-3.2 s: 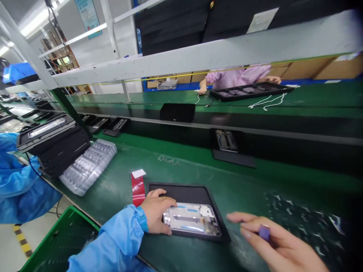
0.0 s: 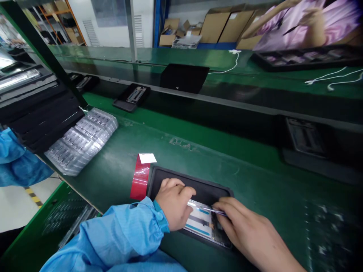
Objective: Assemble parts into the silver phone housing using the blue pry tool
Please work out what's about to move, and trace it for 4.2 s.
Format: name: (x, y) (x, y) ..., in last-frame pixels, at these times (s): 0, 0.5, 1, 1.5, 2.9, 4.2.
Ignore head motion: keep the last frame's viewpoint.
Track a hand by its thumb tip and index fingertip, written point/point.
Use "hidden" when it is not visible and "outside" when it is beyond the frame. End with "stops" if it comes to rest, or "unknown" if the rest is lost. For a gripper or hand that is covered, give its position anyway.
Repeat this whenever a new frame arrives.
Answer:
blue pry tool: (208, 209) (199, 207) (196, 206) (199, 205) (273, 224) (230, 221)
silver phone housing: (196, 219) (194, 218) (193, 218) (193, 219) (205, 225) (201, 227)
right hand: (220, 210)/(215, 205) (208, 209)/(202, 205) (209, 209)/(200, 207) (206, 205)/(200, 203) (250, 218)/(233, 206) (213, 214)/(209, 211)

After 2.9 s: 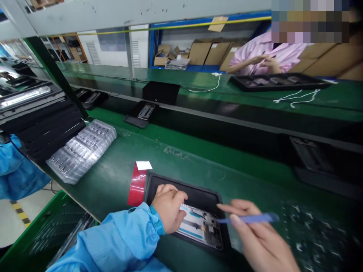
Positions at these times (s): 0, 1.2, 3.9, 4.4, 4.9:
blue pry tool: (250, 219) (218, 221) hidden (215, 200) (199, 224)
white sticker sheet with red film: (139, 184) (139, 184) (148, 223) (157, 219) (163, 221)
silver phone housing: (196, 224) (193, 227) outside stops
silver phone housing: (312, 156) (312, 156) (312, 156) (203, 208) (187, 242)
flat black foam mat: (320, 168) (320, 168) (320, 168) (195, 215) (196, 228)
left hand: (184, 213)/(188, 199) (184, 214)/(189, 201) (152, 213)/(143, 211) (160, 206)/(150, 206) (163, 211)/(160, 210)
right hand: (232, 216)/(219, 206) (203, 215)/(200, 213) unknown

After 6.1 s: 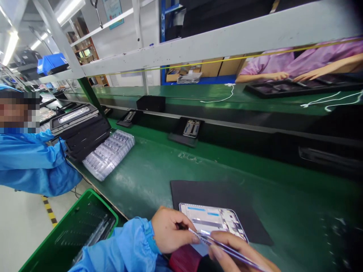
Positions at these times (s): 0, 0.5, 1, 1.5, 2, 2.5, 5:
blue pry tool: hidden hidden (246, 236) (205, 213) (204, 217) (227, 234) hidden
white sticker sheet with red film: (191, 252) (187, 253) (180, 242) (159, 230) (160, 230) (165, 228) (160, 180)
left hand: (204, 243)/(198, 235) (203, 240)/(196, 236) (187, 227)/(183, 221) (166, 202)/(163, 202) (167, 204)/(164, 204) (169, 199)/(166, 197) (221, 224)/(220, 203)

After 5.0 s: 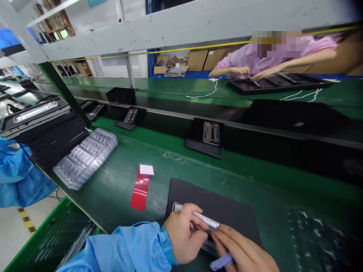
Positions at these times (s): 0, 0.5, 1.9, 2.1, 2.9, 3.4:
blue pry tool: hidden (211, 236) (217, 241) (219, 241) (225, 240) (241, 235)
silver phone housing: (199, 224) (203, 234) (204, 234) (209, 236) (205, 234) (206, 235)
left hand: (202, 233)/(201, 210) (194, 227)/(200, 208) stops

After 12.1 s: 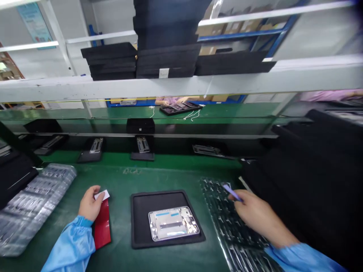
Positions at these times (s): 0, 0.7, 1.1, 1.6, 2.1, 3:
blue pry tool: (233, 193) (223, 193) (209, 201) (185, 214) (181, 238) (175, 227)
silver phone housing: (174, 224) (174, 224) (174, 224) (170, 224) (172, 221) (169, 235)
small flex cable part: hidden hidden hidden (174, 229) (168, 225) hidden
left hand: (103, 192)/(100, 187) (104, 199)/(103, 196) (151, 222)/(153, 220) (173, 228)/(173, 223) (170, 228)/(169, 220) (163, 244)/(161, 217)
right hand: (237, 201)/(228, 199) (223, 194)/(222, 197) unknown

